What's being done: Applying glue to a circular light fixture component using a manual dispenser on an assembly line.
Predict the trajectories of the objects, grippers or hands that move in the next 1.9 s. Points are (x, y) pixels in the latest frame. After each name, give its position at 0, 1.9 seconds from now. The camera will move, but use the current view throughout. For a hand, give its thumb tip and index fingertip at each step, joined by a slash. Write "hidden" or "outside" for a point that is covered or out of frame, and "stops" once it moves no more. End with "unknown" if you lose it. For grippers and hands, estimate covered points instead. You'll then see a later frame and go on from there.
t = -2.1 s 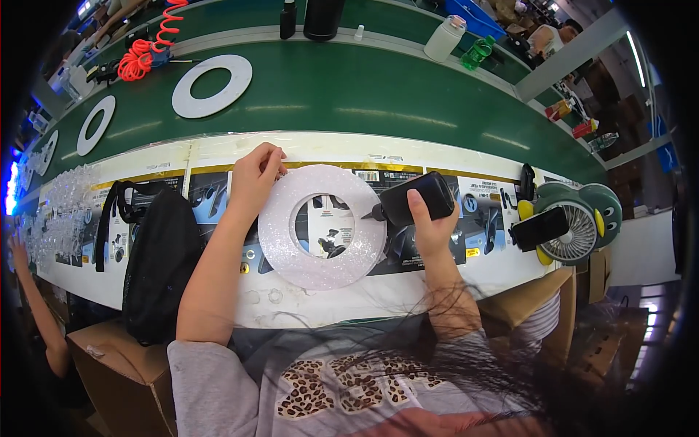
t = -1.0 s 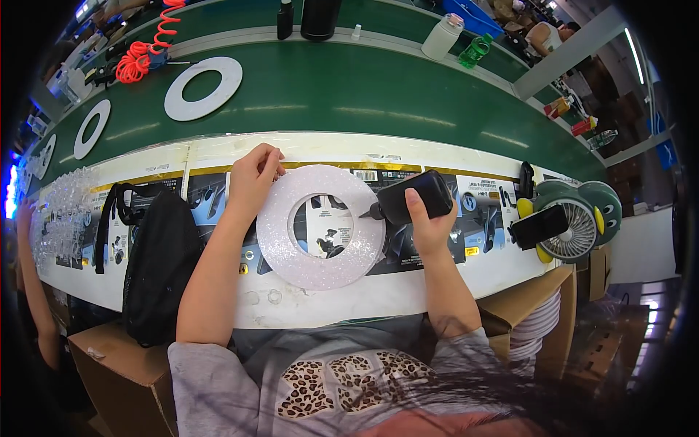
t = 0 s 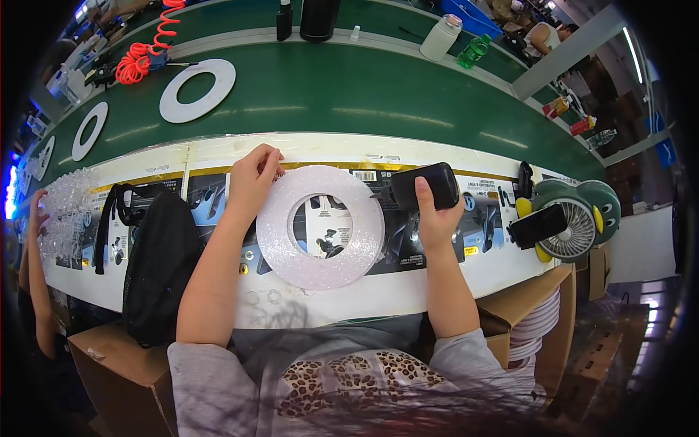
right hand: (417, 180)/(421, 175) (433, 180)/(429, 171)

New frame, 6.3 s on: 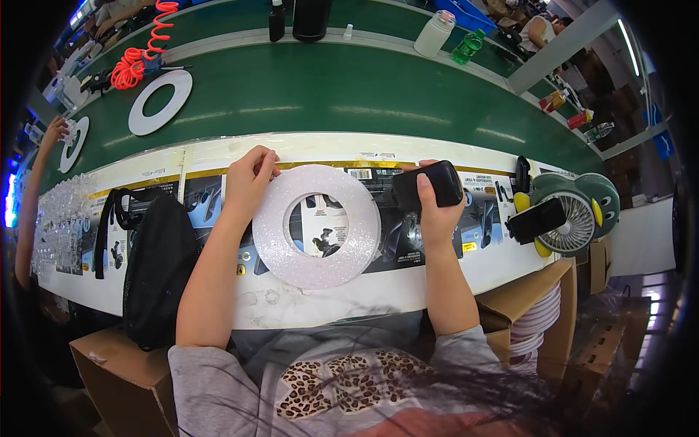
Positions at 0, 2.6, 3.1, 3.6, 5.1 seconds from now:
black glue squeeze bottle: (423, 187) (397, 209) stops
right hand: (418, 176)/(419, 163) (380, 229)/(395, 188) unknown

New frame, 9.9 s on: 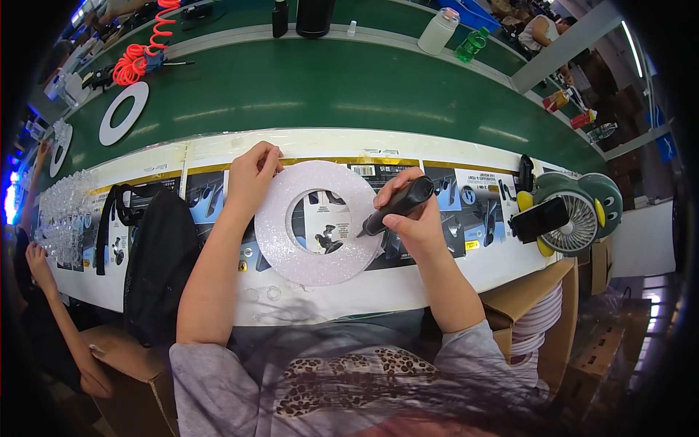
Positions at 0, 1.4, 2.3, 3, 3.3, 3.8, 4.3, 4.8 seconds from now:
black glue squeeze bottle: (400, 203) (397, 202) (403, 191) (432, 172) (428, 185) (413, 205) (397, 224) (394, 228)
right hand: (383, 223)/(398, 184) (401, 214)/(394, 181) (427, 179)/(411, 159) (467, 158)/(449, 146) (468, 154)/(439, 160) (447, 158)/(418, 184) (430, 176)/(397, 209) (429, 182)/(397, 216)

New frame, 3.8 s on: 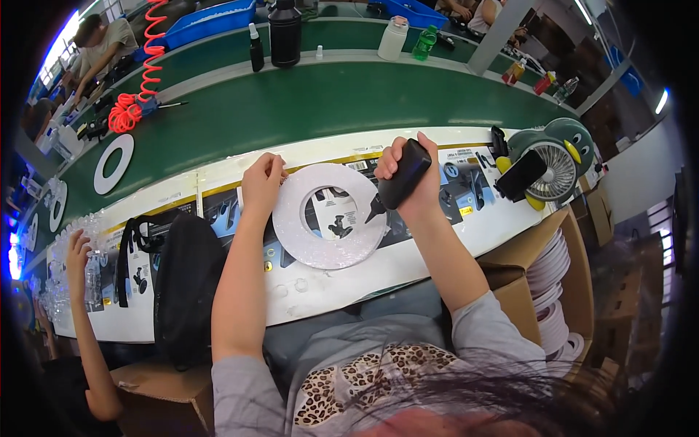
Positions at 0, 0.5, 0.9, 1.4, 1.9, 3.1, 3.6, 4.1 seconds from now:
black glue squeeze bottle: (403, 177) (394, 193) (393, 197) (390, 197) (406, 192) (414, 197) (413, 206) (409, 208)
right hand: (421, 133)/(403, 158) (410, 149)/(391, 181) (410, 153)/(392, 187) (406, 153)/(388, 188) (426, 149)/(405, 180) (433, 157)/(413, 187) (432, 165)/(412, 198) (427, 167)/(407, 202)

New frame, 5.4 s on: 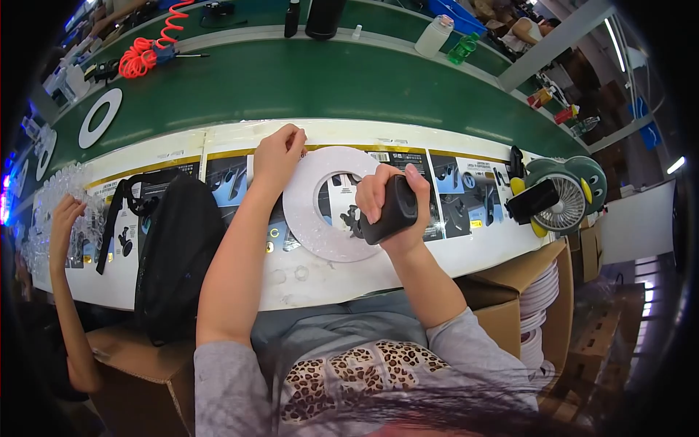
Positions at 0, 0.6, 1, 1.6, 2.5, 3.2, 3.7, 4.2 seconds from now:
black glue squeeze bottle: (392, 210) (388, 211) (395, 213) (390, 196) (384, 173) stops
colorful lollipop on a white stick: hidden hidden hidden hidden (382, 405) (154, 227) (343, 407) (362, 421)
left hand: (302, 133)/(302, 141) (303, 133)/(302, 142) (300, 132)/(300, 134) (255, 218)/(282, 195) (379, 391)/(371, 379) (178, 243)/(203, 240) (315, 361)/(305, 358) (345, 410)/(356, 386)
right hand: (414, 166)/(388, 203) (410, 167)/(384, 203) (416, 169)/(391, 205) (411, 152)/(392, 175) (417, 152)/(401, 151) stops

